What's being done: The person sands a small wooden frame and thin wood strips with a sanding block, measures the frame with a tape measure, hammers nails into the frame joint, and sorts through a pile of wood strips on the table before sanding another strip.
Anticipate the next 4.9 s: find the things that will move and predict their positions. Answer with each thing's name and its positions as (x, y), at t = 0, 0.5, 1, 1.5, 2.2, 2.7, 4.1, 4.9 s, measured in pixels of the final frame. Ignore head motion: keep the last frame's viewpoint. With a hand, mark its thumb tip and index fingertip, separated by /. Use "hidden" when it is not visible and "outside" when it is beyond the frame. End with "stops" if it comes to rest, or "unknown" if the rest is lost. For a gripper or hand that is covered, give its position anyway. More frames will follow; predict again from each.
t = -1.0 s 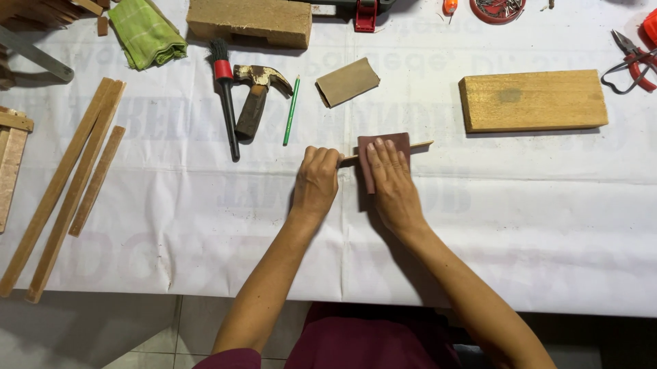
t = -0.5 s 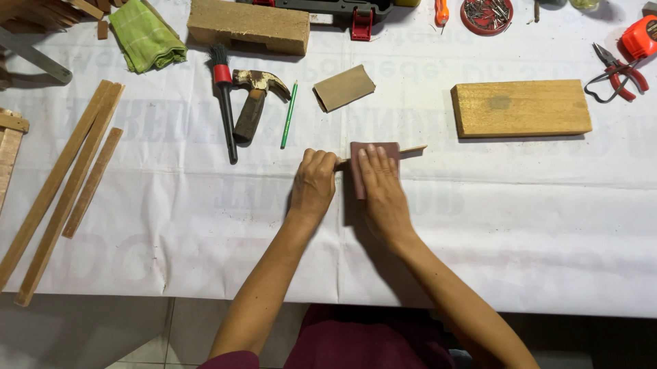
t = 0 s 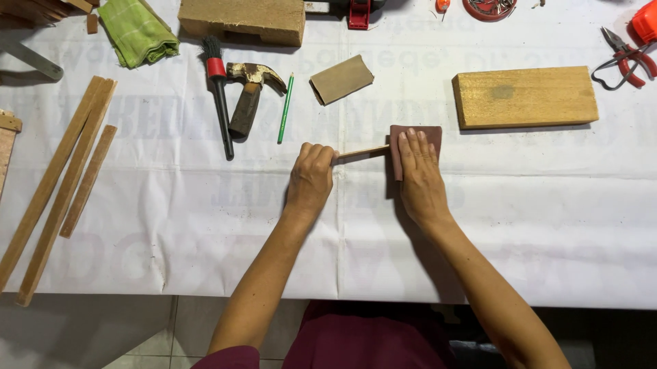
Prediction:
maroon sanding block: (416, 150) (366, 165) (440, 148) (364, 166) (410, 150) (407, 150) (362, 169) (368, 163)
right hand: (412, 164)/(403, 134) (361, 179)/(354, 148) (432, 165)/(427, 129) (360, 182)/(351, 150) (407, 167)/(396, 134) (410, 165)/(391, 135) (354, 185)/(347, 153) (373, 178)/(356, 147)

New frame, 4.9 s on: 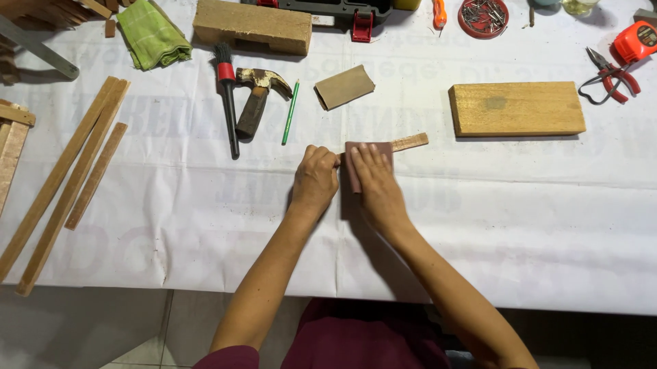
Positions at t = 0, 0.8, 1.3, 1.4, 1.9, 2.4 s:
maroon sanding block: (370, 164) (400, 155) (379, 161) (402, 153) (371, 163) (423, 153)
right hand: (374, 179)/(358, 147) (399, 169)/(388, 138) (373, 173)/(364, 145) (396, 164)/(387, 138) (370, 176)/(358, 146) (417, 167)/(409, 138)

